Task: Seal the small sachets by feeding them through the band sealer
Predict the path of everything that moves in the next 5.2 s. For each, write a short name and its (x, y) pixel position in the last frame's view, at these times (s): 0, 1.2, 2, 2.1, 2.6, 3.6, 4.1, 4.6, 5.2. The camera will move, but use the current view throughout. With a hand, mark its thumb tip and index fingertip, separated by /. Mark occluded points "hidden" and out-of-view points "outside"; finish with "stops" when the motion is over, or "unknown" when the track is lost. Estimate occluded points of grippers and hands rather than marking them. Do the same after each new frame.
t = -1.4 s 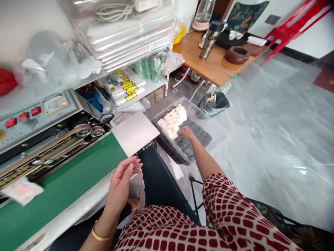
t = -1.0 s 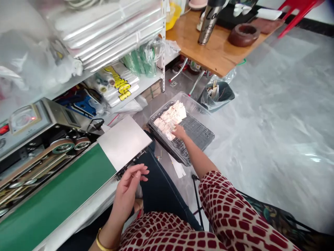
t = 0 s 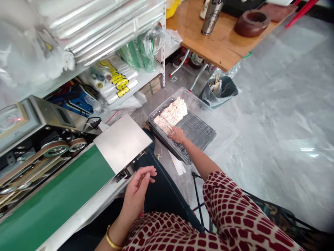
stack of sachets: (164, 125) (91, 158) (96, 160) (97, 160) (90, 155) (40, 222) (12, 238) (15, 240) (24, 230)
small sachet: hidden hidden hidden hidden hidden hidden (59, 194) (72, 158) outside
left hand: (149, 173)/(153, 169) (102, 158)/(103, 143) (113, 157)/(108, 142) (113, 158)/(107, 141) (119, 157)/(84, 139) (71, 218)/(81, 180) (47, 220)/(59, 195) (39, 228)/(54, 204) (42, 216)/(60, 195)
right hand: (168, 136)/(171, 129) (102, 163)/(103, 146) (118, 120)/(103, 121) (124, 125)/(111, 122) (98, 153)/(104, 123) (37, 230)/(47, 177) (43, 217)/(62, 201) (67, 156)/(83, 152) (75, 163)/(86, 160)

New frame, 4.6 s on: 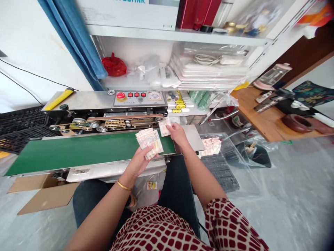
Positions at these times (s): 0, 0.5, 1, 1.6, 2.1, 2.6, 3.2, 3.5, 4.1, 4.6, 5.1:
stack of sachets: (149, 142) (149, 142) (154, 138) (151, 141) (149, 142) (154, 137) (151, 140) (154, 139) (150, 138) (153, 137) (154, 139)
small sachet: (165, 127) (126, 131) (126, 131) (126, 131) hidden hidden hidden hidden hidden hidden hidden
small sachet: hidden (172, 128) (141, 130) (141, 130) (141, 130) hidden hidden hidden hidden hidden hidden
small sachet: hidden hidden hidden (161, 128) (124, 131) (124, 131) (124, 131) hidden hidden hidden hidden
small sachet: hidden hidden hidden hidden (171, 127) (138, 131) (138, 131) (138, 131) hidden hidden hidden
small sachet: hidden hidden hidden hidden hidden hidden (168, 126) (146, 129) (146, 129) (146, 129) hidden
small sachet: hidden hidden hidden hidden hidden hidden hidden hidden (159, 129) (122, 131) (122, 131)
small sachet: hidden hidden hidden hidden hidden hidden hidden hidden hidden (170, 131) (151, 127)
left hand: (154, 146)/(156, 141) (154, 142)/(157, 140) (161, 146)/(161, 139) (155, 142)/(155, 138) (153, 139)/(155, 139) (163, 143)/(162, 137) (156, 140)/(155, 138) (160, 138)/(156, 134) (157, 138)/(153, 135) (160, 139)/(158, 136) (159, 138)/(156, 134)
right hand: (168, 124)/(169, 127) (171, 130)/(171, 132) (160, 141)/(157, 140) (169, 125)/(170, 127) (170, 128)/(171, 131) (161, 141)/(157, 140) (170, 127)/(170, 130) (163, 136)/(161, 135) (169, 125)/(169, 125) (171, 132)/(170, 134) (165, 131)/(163, 130)

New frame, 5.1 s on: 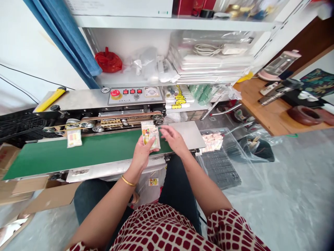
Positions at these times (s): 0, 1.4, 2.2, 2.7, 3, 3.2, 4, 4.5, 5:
small sachet: hidden (163, 139) (174, 127) (149, 130) (149, 130) (149, 130) hidden hidden hidden
stack of sachets: hidden hidden hidden hidden (224, 138) (224, 138) (219, 138) (228, 138) (243, 138)
left hand: (156, 137)/(153, 133) (158, 139)/(165, 141) (158, 143)/(159, 137) (164, 150)/(166, 147) (188, 165)/(188, 165) (192, 167)/(192, 167) (200, 164)/(197, 169) (194, 164)/(193, 167) (195, 169)/(197, 170)
right hand: (162, 130)/(160, 128) (162, 136)/(159, 133) (173, 128)/(171, 128) (215, 121)/(212, 121) unknown

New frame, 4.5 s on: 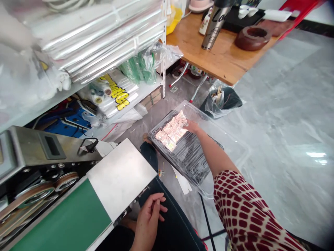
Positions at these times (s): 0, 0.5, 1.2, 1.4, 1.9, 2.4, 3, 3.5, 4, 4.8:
stack of sachets: (188, 120) (198, 121) (81, 245) (91, 237) outside outside outside outside outside outside
left hand: (158, 198)/(163, 195) (156, 222)/(163, 213) (115, 223)/(81, 191) (119, 217)/(88, 184) outside/(59, 234) outside outside outside outside outside

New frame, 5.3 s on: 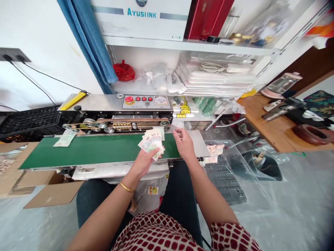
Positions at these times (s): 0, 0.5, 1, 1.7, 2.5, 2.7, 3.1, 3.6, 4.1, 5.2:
stack of sachets: (151, 144) (151, 142) (151, 145) (149, 155) (157, 142) (157, 142) (153, 138) (152, 139) (152, 140) (154, 143)
small sachet: hidden (162, 144) (172, 130) (51, 138) (51, 138) (51, 138) hidden hidden hidden hidden
small sachet: hidden hidden hidden hidden hidden hidden (166, 137) (167, 131) (133, 133) (133, 133)
small sachet: hidden hidden hidden hidden hidden hidden hidden hidden (174, 134) (106, 133)
left hand: (160, 148)/(159, 141) (160, 148)/(159, 140) (156, 146)/(156, 142) (149, 158)/(155, 151) (162, 149)/(163, 142) (162, 146)/(163, 141) (159, 143)/(159, 138) (157, 144)/(156, 139) stops
right hand: (172, 133)/(172, 130) (164, 144)/(166, 145) (174, 132)/(175, 133) (153, 150)/(151, 146) (165, 142)/(162, 140) (167, 140)/(164, 141) (168, 138)/(165, 137) (174, 130)/(174, 131) (176, 135)/(175, 137) (172, 128)/(173, 129)

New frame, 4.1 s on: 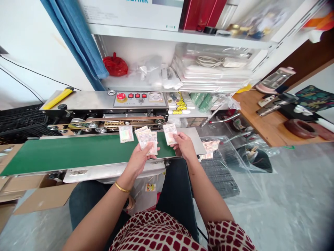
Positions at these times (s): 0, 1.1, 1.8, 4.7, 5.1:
stack of sachets: (147, 140) (149, 143) (156, 143) hidden hidden
small sachet: (170, 134) (96, 134) (96, 134) hidden hidden
small sachet: hidden (166, 129) (110, 133) hidden hidden
left hand: (154, 143)/(154, 140) (153, 143)/(153, 141) (156, 145)/(159, 140) (204, 177)/(204, 181) (197, 176)/(199, 178)
right hand: (172, 134)/(171, 136) (168, 126)/(169, 128) (164, 140)/(161, 139) unknown

